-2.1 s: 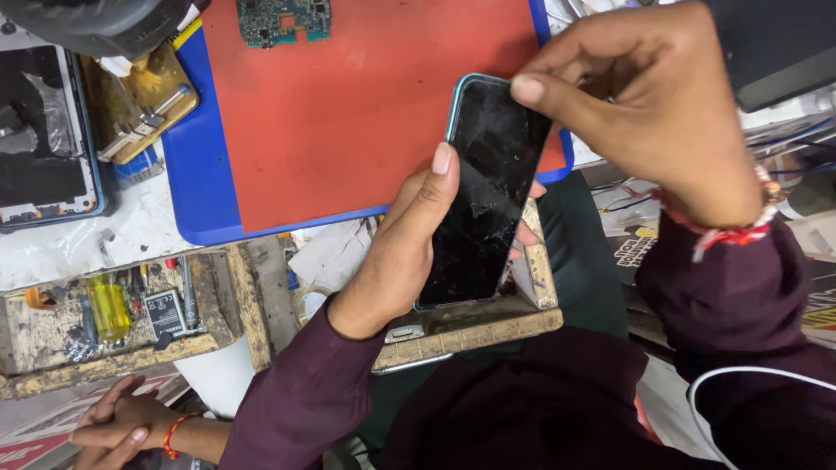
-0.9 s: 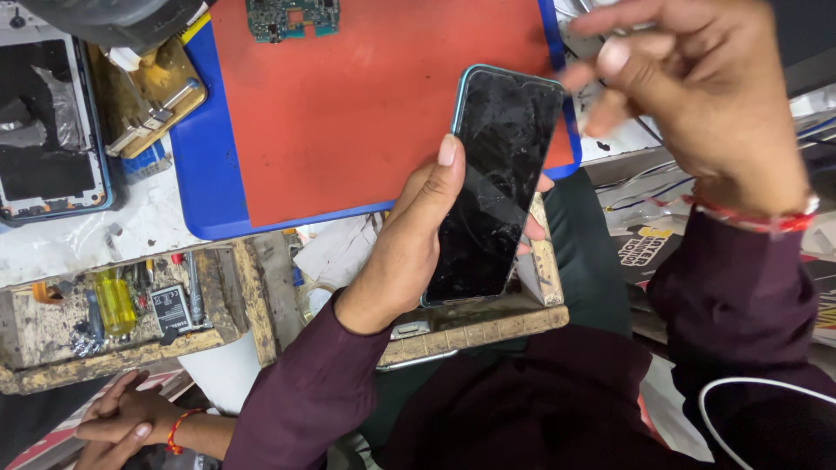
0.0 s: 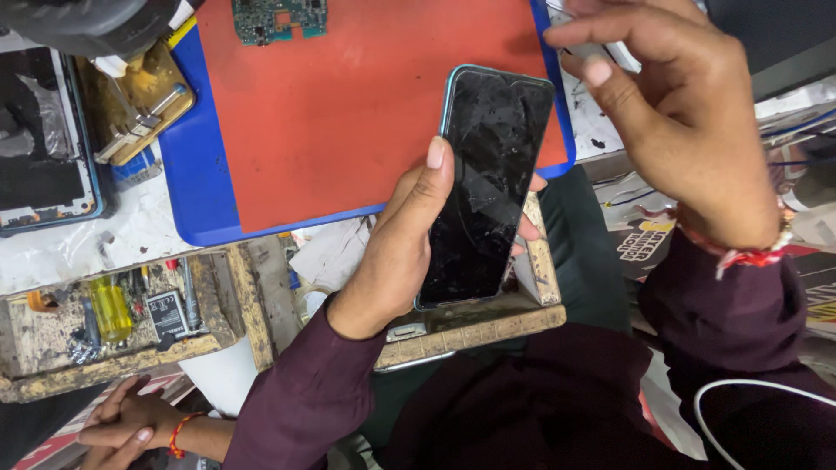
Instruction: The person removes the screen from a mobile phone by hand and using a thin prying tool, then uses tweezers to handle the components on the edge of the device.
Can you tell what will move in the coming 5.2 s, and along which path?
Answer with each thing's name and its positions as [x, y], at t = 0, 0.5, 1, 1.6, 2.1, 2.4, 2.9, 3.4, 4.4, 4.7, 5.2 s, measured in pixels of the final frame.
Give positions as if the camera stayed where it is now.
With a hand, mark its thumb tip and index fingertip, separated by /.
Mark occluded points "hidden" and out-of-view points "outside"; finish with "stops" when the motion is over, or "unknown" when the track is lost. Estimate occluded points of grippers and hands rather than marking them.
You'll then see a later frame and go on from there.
black smartphone with blue frame: [485, 187] [487, 186] [484, 185] [485, 187] [477, 186] [481, 185] [484, 186] [477, 189] [582, 108] [545, 124] [440, 90]
left hand: [429, 144]/[521, 164] [434, 143]/[527, 171] [427, 138]/[524, 167] [430, 140]/[526, 158] [424, 143]/[501, 141] [431, 140]/[522, 169] [432, 140]/[513, 150] [388, 119]/[528, 144] [332, 123]/[348, 44] [315, 151]/[314, 62] [458, 160]/[439, 61]
right hand: [575, 65]/[560, 42] [524, 114]/[512, 75] [522, 136]/[517, 80] [534, 100]/[519, 72] [520, 118]/[519, 78] [521, 94]/[516, 74] [523, 99]/[519, 67] [522, 115]/[509, 67] [662, 87]/[653, 61] [655, 78]/[643, 60] [559, 152]/[569, 112]

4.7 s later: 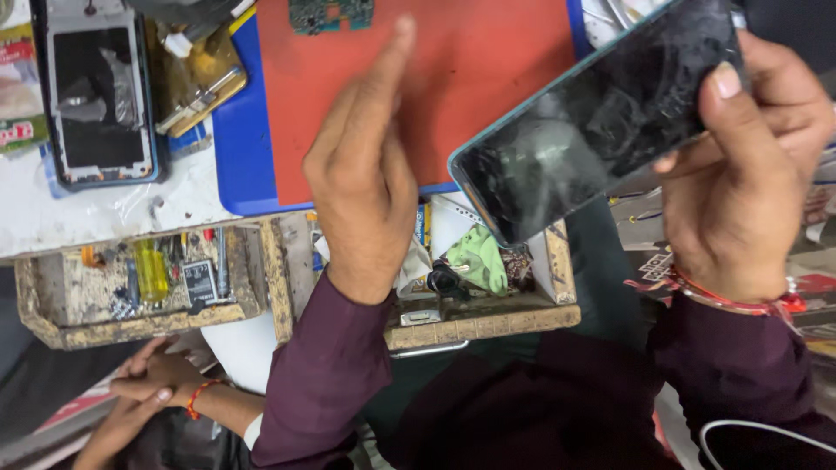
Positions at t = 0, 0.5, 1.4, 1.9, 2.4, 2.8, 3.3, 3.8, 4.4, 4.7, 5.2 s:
black smartphone with blue frame: [606, 121] [513, 76] [449, 113] stops
left hand: [386, 125]/[403, 40] [524, 141]/[517, 49] [453, 132]/[484, 115] [458, 129]/[462, 43] [449, 120]/[481, 65] [445, 126]/[479, 91] [442, 128]/[476, 114] [439, 134]/[473, 114] [440, 120]/[476, 102] stops
right hand: [726, 83]/[715, 65] [621, 145]/[634, 109] [509, 148]/[531, 66] [521, 146]/[518, 91] [510, 169]/[524, 82] [505, 170]/[522, 68] [471, 165]/[530, 63] [495, 178]/[515, 63] [530, 170]/[529, 88] [530, 132]/[515, 80] [511, 148]/[498, 52]

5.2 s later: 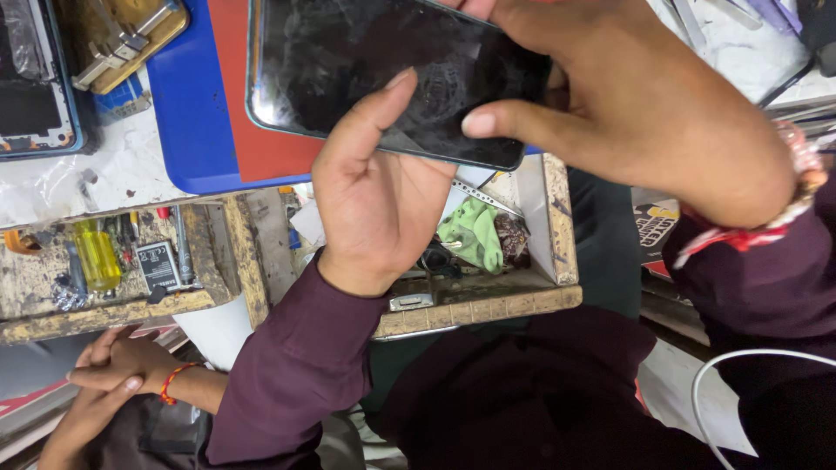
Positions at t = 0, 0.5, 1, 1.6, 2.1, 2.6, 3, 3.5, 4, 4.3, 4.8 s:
left hand: [395, 90]/[435, 70] [402, 86]/[443, 63] [396, 83]/[442, 63] [392, 82]/[445, 5] [388, 77]/[455, 14] [385, 77]/[452, 16] [383, 76]/[451, 20] [381, 85]/[429, 61] [386, 86]/[430, 70] [389, 92]/[430, 70] [388, 93]/[429, 75]
right hand: [483, 119]/outside [509, 120]/[478, 6] [509, 119]/[484, 3] [500, 139]/[488, 59] [509, 140]/[484, 34] [505, 144]/[479, 29] [503, 146]/[482, 44] [500, 144]/[490, 20] [500, 136]/[483, 14] [499, 150]/[478, 15] [503, 127]/[484, 11]

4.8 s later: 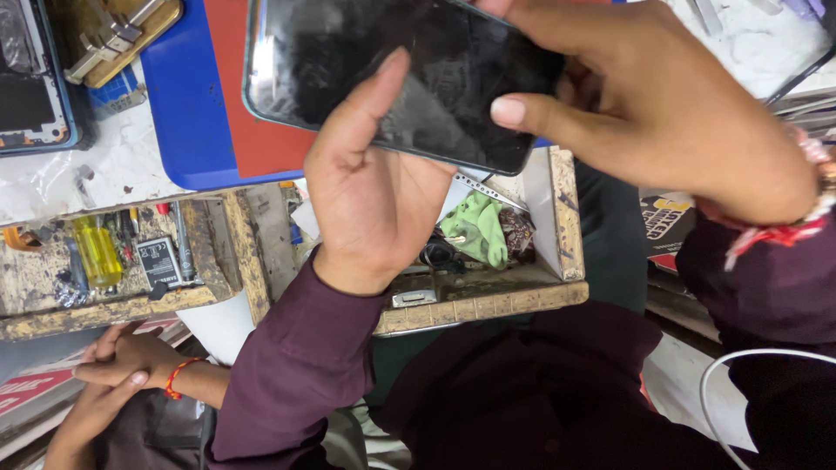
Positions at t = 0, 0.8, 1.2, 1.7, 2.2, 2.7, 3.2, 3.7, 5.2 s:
left hand: [386, 80]/[428, 61] [384, 74]/[425, 58] [377, 73]/[421, 57] [380, 75]/[423, 61] [376, 75]/[423, 60] [375, 72]/[417, 54] [371, 74]/[410, 51] [377, 73]/[411, 52] [380, 65]/[433, 18]
right hand: [507, 115]/outside [523, 146]/outside [528, 145]/[497, 9] [522, 155]/[492, 5] [512, 161]/[488, 8] [501, 155]/[483, 4] [507, 136]/[495, 23] [512, 103]/[480, 3] [510, 105]/[496, 42]

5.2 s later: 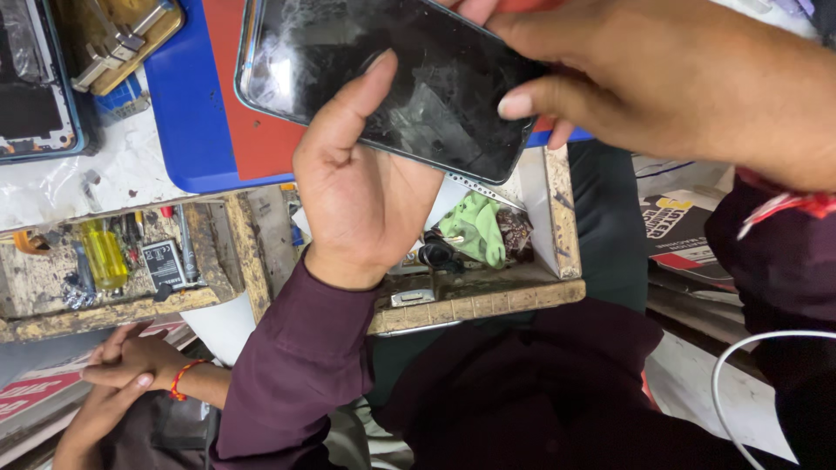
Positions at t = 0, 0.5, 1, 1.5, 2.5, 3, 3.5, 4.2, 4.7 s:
left hand: [376, 72]/[427, 26] [377, 67]/[427, 24] [378, 74]/[422, 41] [383, 71]/[419, 51] [375, 67]/[428, 32] [375, 49]/[439, 14] [371, 62]/outside [375, 66]/[439, 9] [370, 57]/outside
right hand: [504, 108]/[489, 48] [500, 77]/[483, 45] [502, 117]/[509, 61] [517, 88]/[506, 73] [524, 75]/[479, 40] [548, 48]/[493, 17] [552, 42]/[536, 40] [512, 96]/[502, 74] [521, 97]/[502, 64]

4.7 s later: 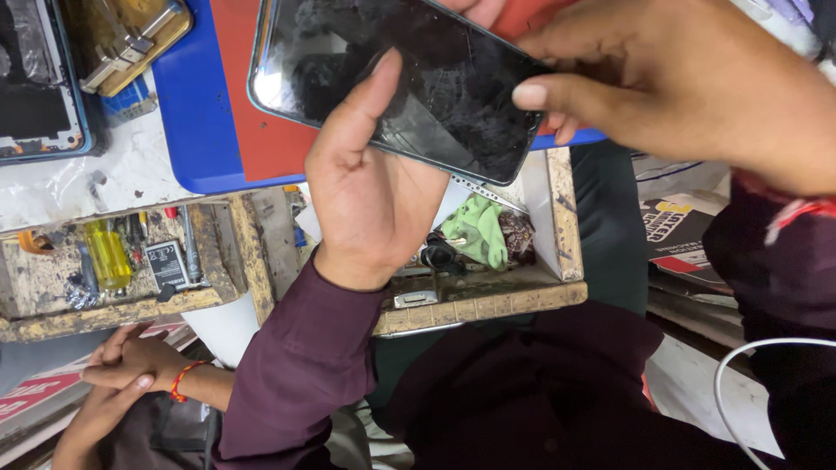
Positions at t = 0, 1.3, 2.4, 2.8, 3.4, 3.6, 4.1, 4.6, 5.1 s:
black smartphone with blue frame: [401, 76] [407, 62] [411, 63] [411, 63] [411, 60] [411, 63] [412, 65] [416, 65] [419, 62]
left hand: [384, 58]/outside [389, 60]/outside [397, 61]/outside [395, 62]/outside [397, 62]/outside [396, 61]/outside [394, 60]/outside [401, 65]/outside [404, 63]/outside
right hand: [531, 99]/[512, 66] [604, 48]/[544, 27] [538, 119]/[541, 59] [556, 88]/[539, 51] [536, 122]/[532, 66] [582, 69]/[541, 47] [567, 57]/[545, 50] [573, 41]/[583, 33] [568, 46]/[551, 44]

